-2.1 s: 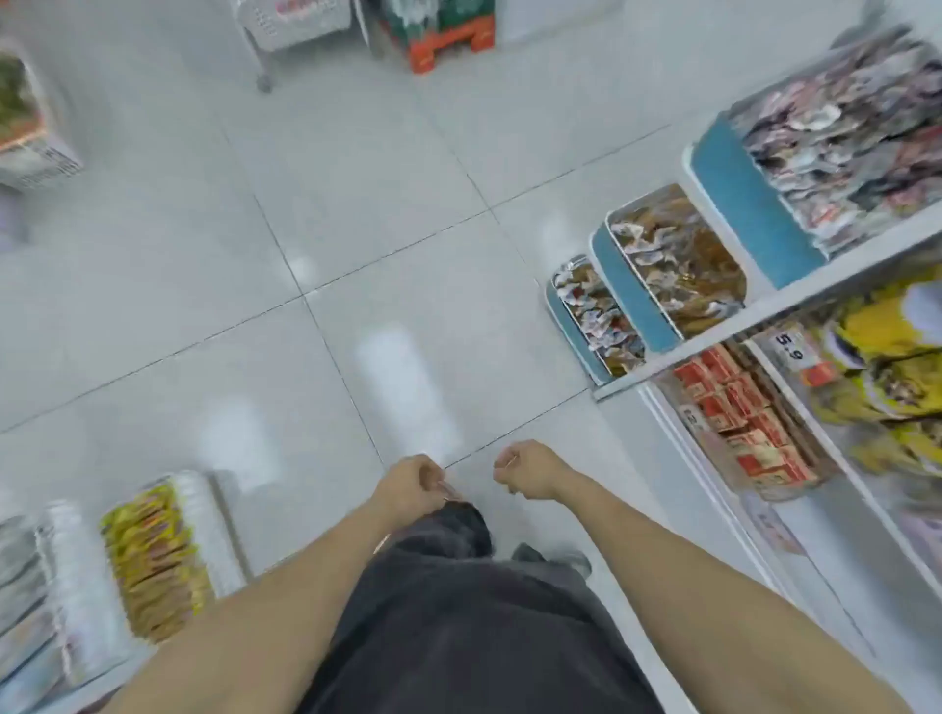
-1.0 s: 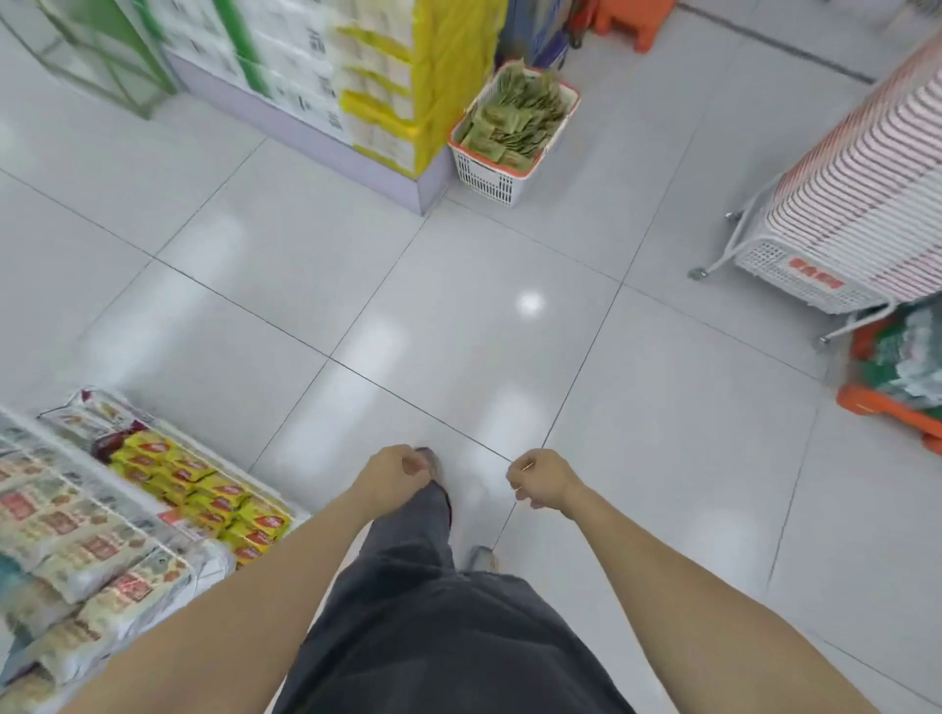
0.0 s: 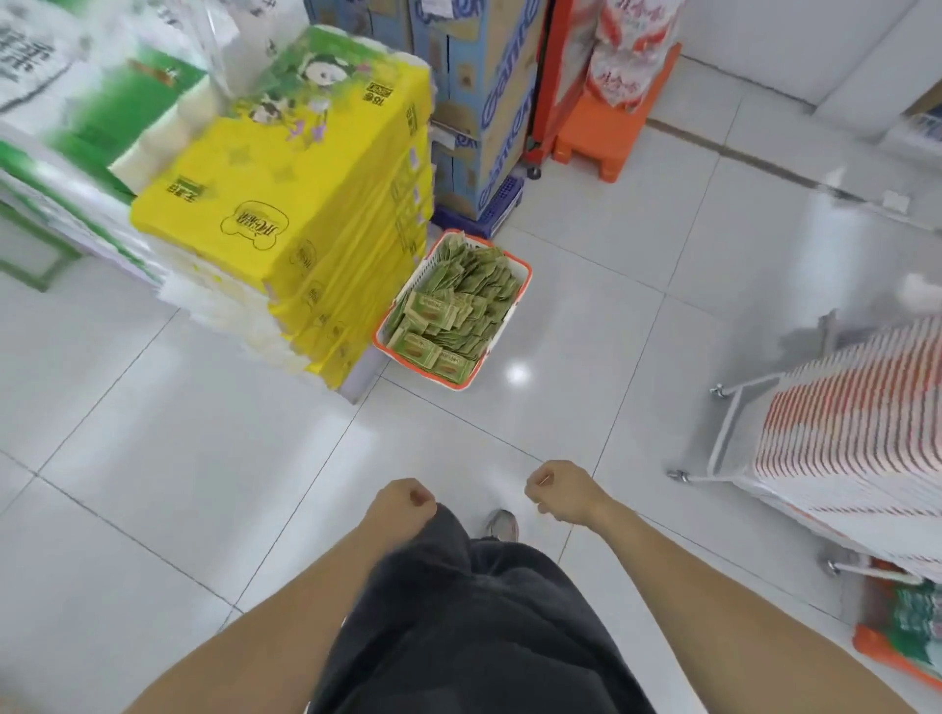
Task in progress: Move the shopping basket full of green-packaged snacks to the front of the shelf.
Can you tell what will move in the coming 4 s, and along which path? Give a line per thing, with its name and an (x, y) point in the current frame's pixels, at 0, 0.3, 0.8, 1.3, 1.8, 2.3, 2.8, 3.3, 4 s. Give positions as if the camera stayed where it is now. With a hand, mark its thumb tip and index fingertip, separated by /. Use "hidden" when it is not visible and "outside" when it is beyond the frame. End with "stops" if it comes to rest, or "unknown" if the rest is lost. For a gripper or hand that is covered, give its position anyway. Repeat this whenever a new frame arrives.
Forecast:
white shopping basket with orange handles: (453, 309) (453, 309) (453, 309) (453, 309) (455, 311) (453, 305) (481, 321) (541, 401) outside
left hand: (429, 508)/(431, 511) (450, 400)/(449, 406) (476, 342)/(481, 342) (453, 350)/(436, 368) (448, 365)/(443, 372) (435, 330)/(436, 329) (471, 336)/(479, 336) (565, 444)/(577, 438) outside
right hand: (531, 491)/(531, 497) (550, 341)/(550, 346) (540, 223)/(540, 223) (514, 250)/(514, 250) (511, 261)/(510, 260) (473, 258)/(468, 256) (492, 273)/(495, 268) (528, 348)/(521, 341) outside

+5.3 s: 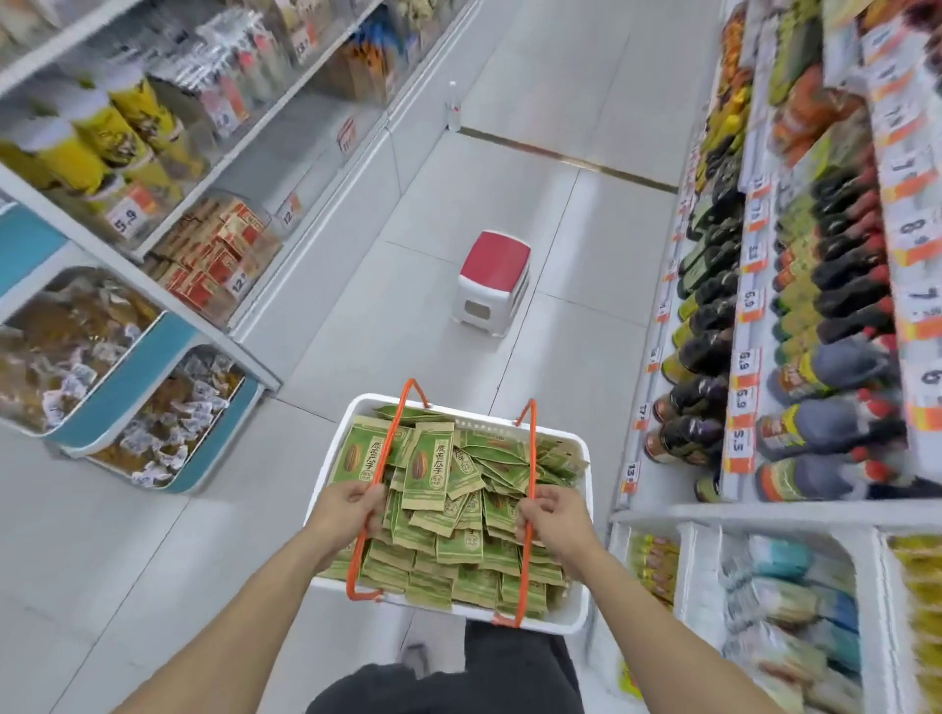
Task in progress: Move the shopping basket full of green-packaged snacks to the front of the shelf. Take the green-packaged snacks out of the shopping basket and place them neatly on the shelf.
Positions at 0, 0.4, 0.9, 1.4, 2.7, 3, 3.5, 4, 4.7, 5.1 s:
white shopping basket with orange handles: (449, 512) (464, 332) (418, 207) (408, 138) (407, 212) stops
bunch of green snack packets: hidden hidden hidden hidden hidden (390, 221) (392, 222) (399, 220) (372, 151) (346, 145)
left hand: (381, 491)/(380, 515) (398, 323)/(403, 338) (370, 214)/(375, 218) (374, 150)/(380, 154) (389, 248)/(386, 254) (380, 220)/(373, 228) (389, 220)/(371, 236) (393, 219)/(379, 236) (352, 155)/(356, 158) (335, 149)/(329, 148)
right hand: (525, 509)/(528, 499) (518, 307)/(520, 304) (466, 167)/(460, 172) (427, 84)/(422, 95) (435, 163)/(434, 164) (406, 183)/(402, 185) (396, 210)/(387, 207) (407, 210)/(398, 196) (373, 154)/(368, 158) (352, 152)/(346, 155)

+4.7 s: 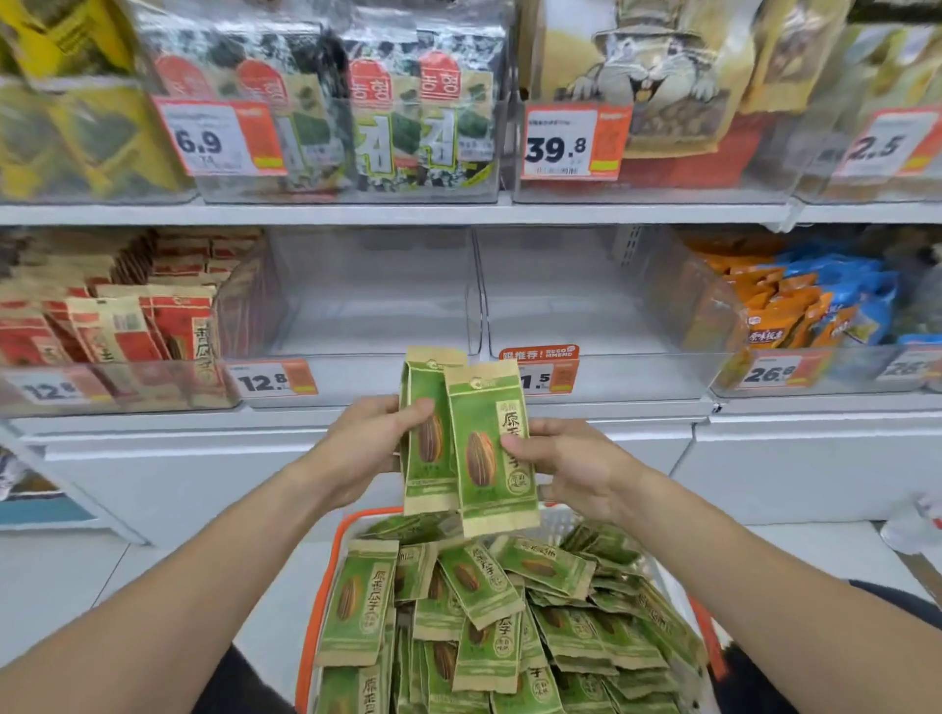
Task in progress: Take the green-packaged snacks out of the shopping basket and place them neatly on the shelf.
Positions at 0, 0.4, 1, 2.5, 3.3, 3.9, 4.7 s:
bunch of green snack packets: (471, 442) (433, 379) (413, 399) (300, 264) stops
bunch of green snack packets: hidden hidden hidden hidden hidden (422, 550) (399, 584)
left hand: (433, 405)/(445, 418) (417, 363)/(428, 353) (414, 401)/(416, 373) (298, 351)/(296, 350) (302, 350)/(295, 346) (385, 535)/(382, 526) (368, 600)/(318, 569)
right hand: (501, 447)/(492, 442) (451, 400)/(463, 396) (422, 416)/(427, 368) (303, 271)/(332, 260) (320, 271)/(347, 251) (434, 527)/(434, 524) (439, 582)/(464, 519)

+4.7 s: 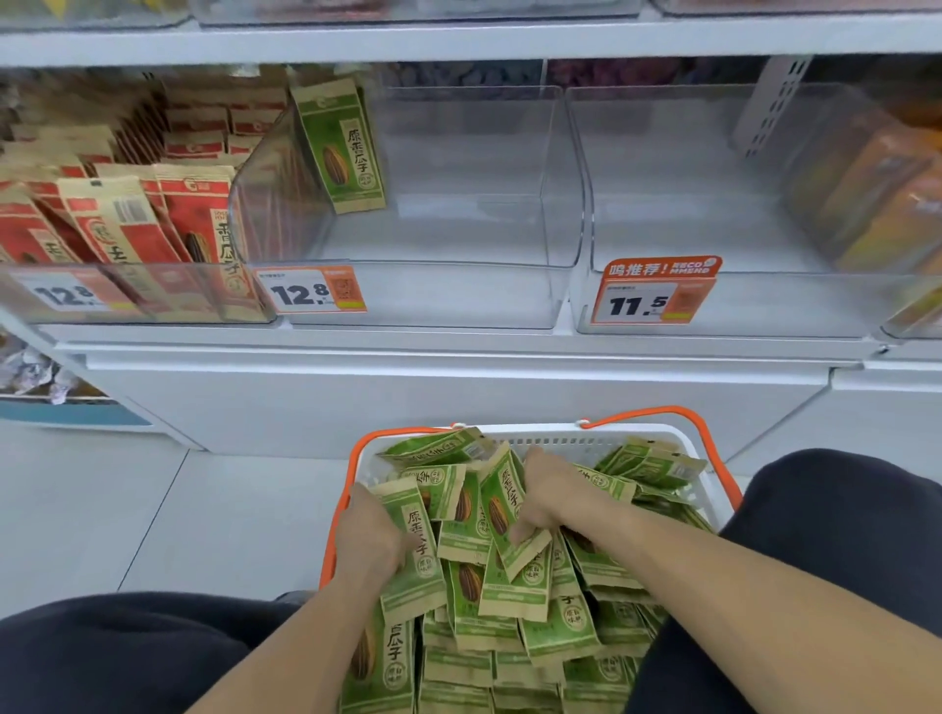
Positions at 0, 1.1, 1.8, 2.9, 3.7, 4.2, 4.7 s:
bunch of green snack packets: (459, 530) (454, 339) (449, 318) (343, 156) (335, 159) stops
left hand: (425, 541)/(371, 504) (392, 316)/(407, 299) (410, 276)/(427, 270) (277, 253)/(254, 217) (300, 284)/(285, 265) (299, 280)/(284, 263) (318, 274)/(315, 266)
right hand: (506, 533)/(532, 463) (511, 335)/(516, 321) (469, 346)/(483, 325) (360, 186)/(381, 131) (330, 170)/(366, 150) (331, 171)/(380, 167) (376, 223)/(376, 220)

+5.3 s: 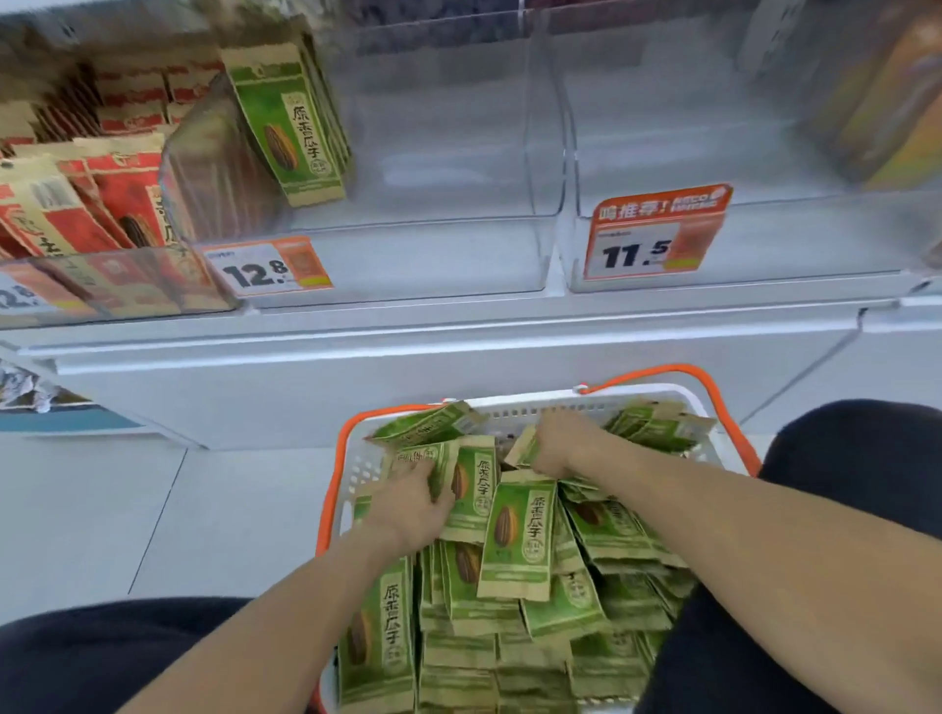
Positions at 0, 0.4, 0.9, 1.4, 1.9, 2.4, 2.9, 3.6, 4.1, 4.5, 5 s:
bunch of green snack packets: (537, 456) (551, 481) (505, 454) (471, 498) (470, 503) (454, 473) (412, 380) (277, 309) (222, 108) (275, 150) (280, 147)
left hand: (452, 488)/(435, 465) (468, 503)/(467, 476) (459, 572)/(482, 529) (416, 498)/(390, 490) (418, 492)/(419, 502) (422, 475)/(420, 470) (364, 330)/(378, 354) (269, 223)/(287, 222) (229, 227)/(186, 180) (229, 235)/(203, 206) (222, 214)/(216, 200)
right hand: (538, 457)/(545, 456) (543, 484)/(568, 466) (492, 433)/(522, 426) (487, 483)/(499, 483) (486, 496)/(481, 487) (445, 445)/(452, 448) (422, 362)/(437, 340) (308, 336)/(330, 235) (280, 165)/(261, 80) (278, 157)/(308, 107) (280, 162)/(327, 132)

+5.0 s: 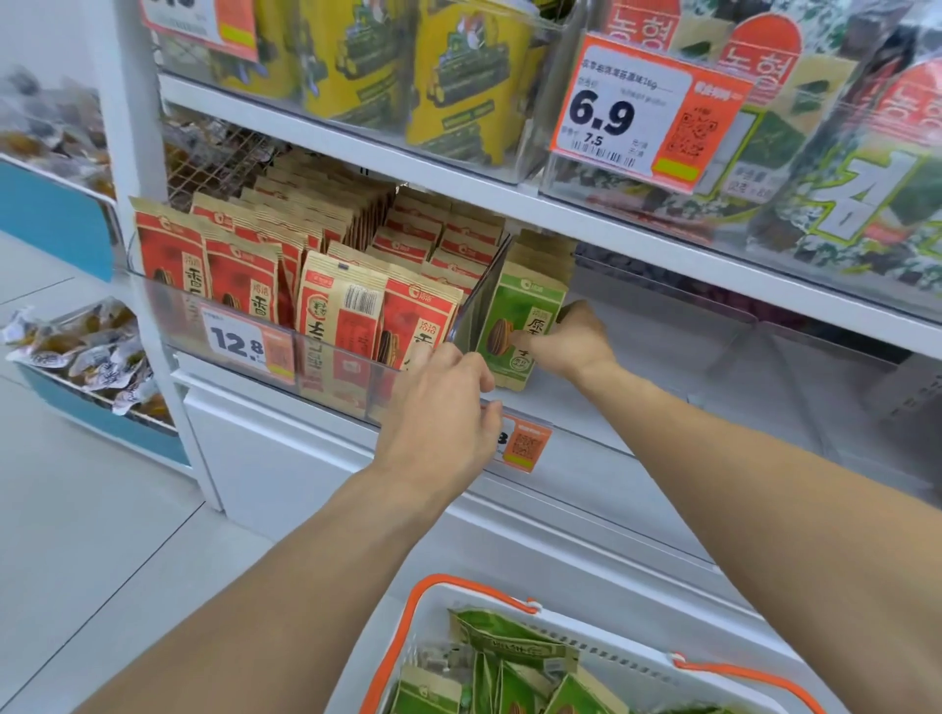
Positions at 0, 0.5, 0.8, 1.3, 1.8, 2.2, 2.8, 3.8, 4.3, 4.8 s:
bunch of green snack packets: hidden hidden outside outside outside outside outside (662, 610) (646, 383) (518, 330)
left hand: (500, 386)/(492, 367) (500, 394)/(497, 380) (565, 466)/(566, 469) outside outside outside outside/(599, 696) (624, 514)/(618, 480) (520, 364)/(522, 346) (479, 409)/(471, 376)
right hand: (508, 333)/(550, 324) (518, 328)/(556, 340) (637, 384)/(648, 389) outside outside outside outside/(582, 672) (599, 624)/(656, 516) (578, 414)/(651, 364) (507, 344)/(550, 315)

